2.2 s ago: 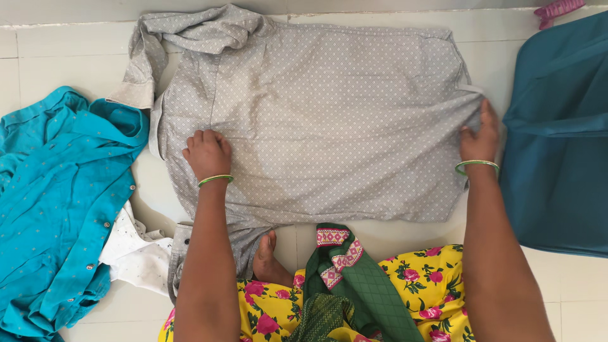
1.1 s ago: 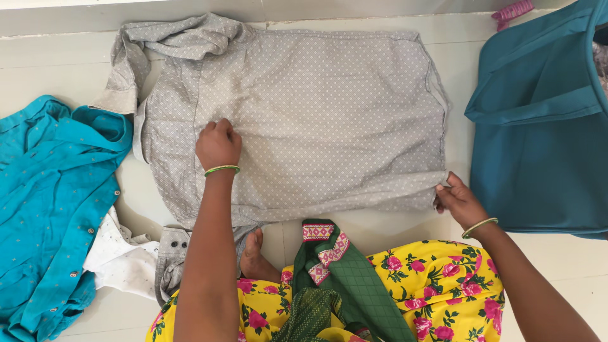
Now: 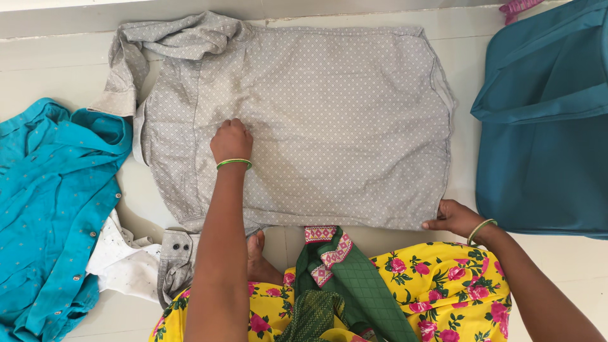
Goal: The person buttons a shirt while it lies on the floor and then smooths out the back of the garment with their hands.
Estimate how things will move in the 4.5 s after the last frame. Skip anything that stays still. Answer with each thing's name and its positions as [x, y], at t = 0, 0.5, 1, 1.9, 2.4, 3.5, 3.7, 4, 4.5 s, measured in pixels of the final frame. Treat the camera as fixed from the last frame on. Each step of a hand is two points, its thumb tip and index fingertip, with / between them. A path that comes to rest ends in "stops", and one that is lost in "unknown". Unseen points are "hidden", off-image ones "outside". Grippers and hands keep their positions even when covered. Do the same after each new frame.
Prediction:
grey dotted shirt: [296, 125] [299, 124] [299, 125] [299, 127] [303, 126] [296, 124] [296, 124] [307, 125] [310, 130]
left hand: [246, 132]/[239, 131] [239, 113]/[232, 115] [242, 111]/[234, 113] [273, 228]/[283, 215] [208, 152]/[194, 127] [228, 153]/[202, 132] [225, 152]/[198, 131] [223, 153]/[194, 134] [224, 155]/[195, 137]
right hand: [424, 226]/[421, 220] [423, 230]/[427, 224] [427, 206]/[439, 224] [432, 203]/[442, 218] [392, 175]/[398, 150] [369, 145]/[372, 120] [351, 149]/[355, 118] [419, 122]/[434, 95] [426, 119]/[446, 97]

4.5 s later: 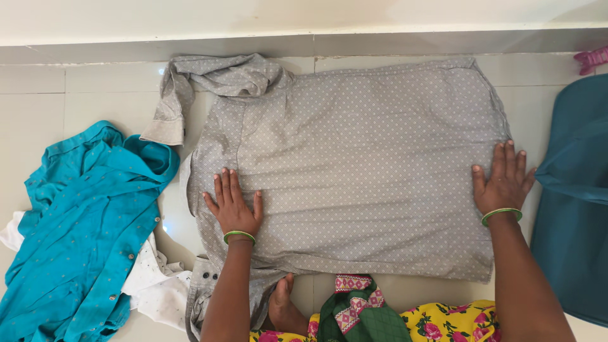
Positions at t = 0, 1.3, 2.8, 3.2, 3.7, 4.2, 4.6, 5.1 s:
left hand: [257, 191]/[231, 171] [258, 191]/[239, 170] [224, 128]/[190, 109] [211, 129]/[204, 124] [214, 123]/[192, 112] [260, 123]/[250, 104] [263, 123]/[254, 100] [264, 125]/[250, 99]
right hand: [476, 168]/[501, 146] [389, 162]/[396, 136] [445, 131]/[464, 107] [447, 131]/[465, 108] [447, 130]/[464, 107] [449, 129]/[455, 112] [450, 126]/[464, 105] [383, 131]/[391, 106]

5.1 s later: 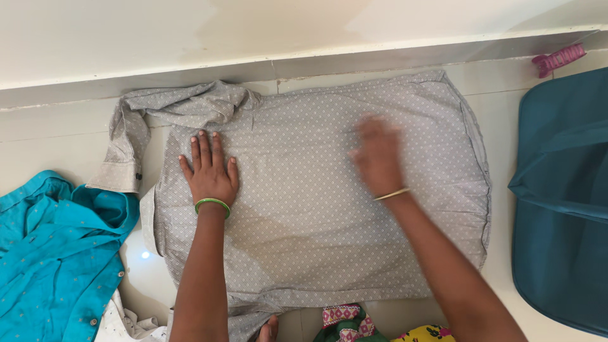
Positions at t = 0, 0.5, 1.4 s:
left hand: [231, 159]/[213, 134] [232, 159]/[206, 135] [233, 166]/[223, 146]
right hand: [355, 154]/[360, 128] [370, 138]/[376, 105] [371, 142]/[376, 110]

